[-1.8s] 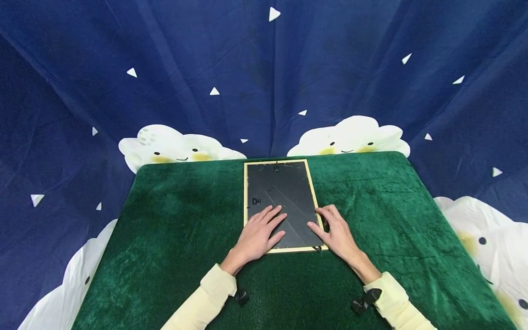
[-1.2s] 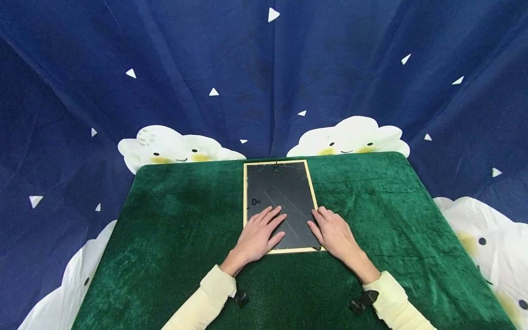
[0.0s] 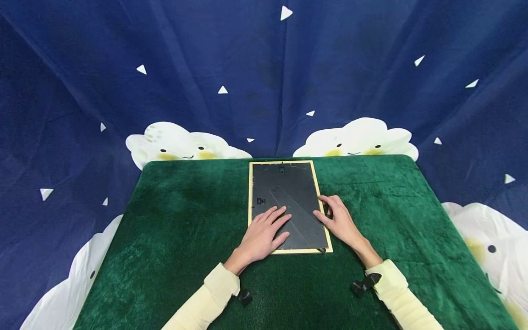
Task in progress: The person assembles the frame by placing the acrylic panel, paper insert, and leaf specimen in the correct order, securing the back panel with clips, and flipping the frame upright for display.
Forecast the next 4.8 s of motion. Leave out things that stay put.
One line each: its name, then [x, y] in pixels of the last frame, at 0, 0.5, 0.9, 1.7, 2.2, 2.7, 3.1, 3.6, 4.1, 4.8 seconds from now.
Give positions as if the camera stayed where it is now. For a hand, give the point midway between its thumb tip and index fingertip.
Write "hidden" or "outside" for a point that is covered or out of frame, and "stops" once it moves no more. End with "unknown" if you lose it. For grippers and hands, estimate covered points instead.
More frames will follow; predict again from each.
right hand: [318, 204] [318, 204] [317, 203] [315, 203] [315, 200] [302, 188] [294, 175] [286, 164] stops

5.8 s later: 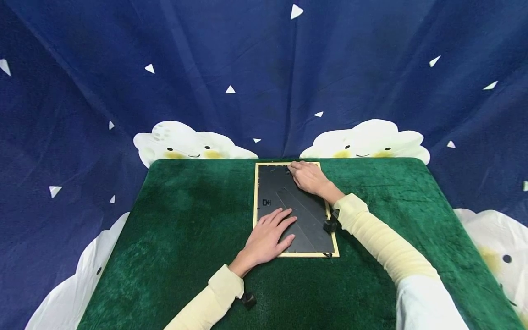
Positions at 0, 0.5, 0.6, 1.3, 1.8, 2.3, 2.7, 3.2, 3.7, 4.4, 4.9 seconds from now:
wooden picture frame with leaf specimens: [292, 207] [292, 207] [292, 207] [292, 207] [292, 209] [292, 202] [290, 190] [286, 182] [285, 172] [281, 174] [278, 172]
left hand: [298, 227] [297, 226] [295, 225] [259, 212] [261, 213] [257, 207] [255, 203] [246, 197] [248, 194] [244, 198] [244, 197]
right hand: [293, 170] [300, 169] [305, 171] [328, 207] [324, 212] [326, 209] [327, 203] [328, 196] [329, 188] [320, 187] [309, 202]

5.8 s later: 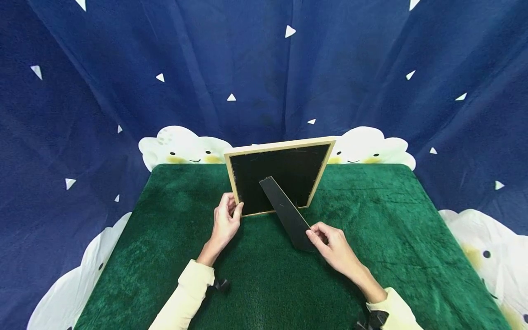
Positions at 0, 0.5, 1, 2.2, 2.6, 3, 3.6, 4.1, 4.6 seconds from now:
wooden picture frame with leaf specimens: [278, 180] [282, 197] [283, 198] [288, 193] [291, 195] [291, 196] [291, 194] [287, 188] [279, 185]
left hand: [243, 202] [244, 205] [246, 205] [265, 235] [271, 232] [273, 180] [282, 170] [250, 178] [241, 184]
right hand: [310, 235] [309, 251] [326, 210] [301, 183] [319, 176] [312, 215] [303, 215] [329, 186] [321, 155]

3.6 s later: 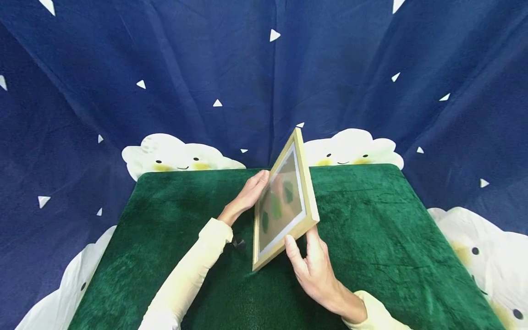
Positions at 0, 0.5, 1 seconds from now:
wooden picture frame with leaf specimens: [280, 202] [277, 196] [268, 192]
left hand: [272, 175] [239, 184] [231, 191]
right hand: [294, 222] [319, 191] [310, 159]

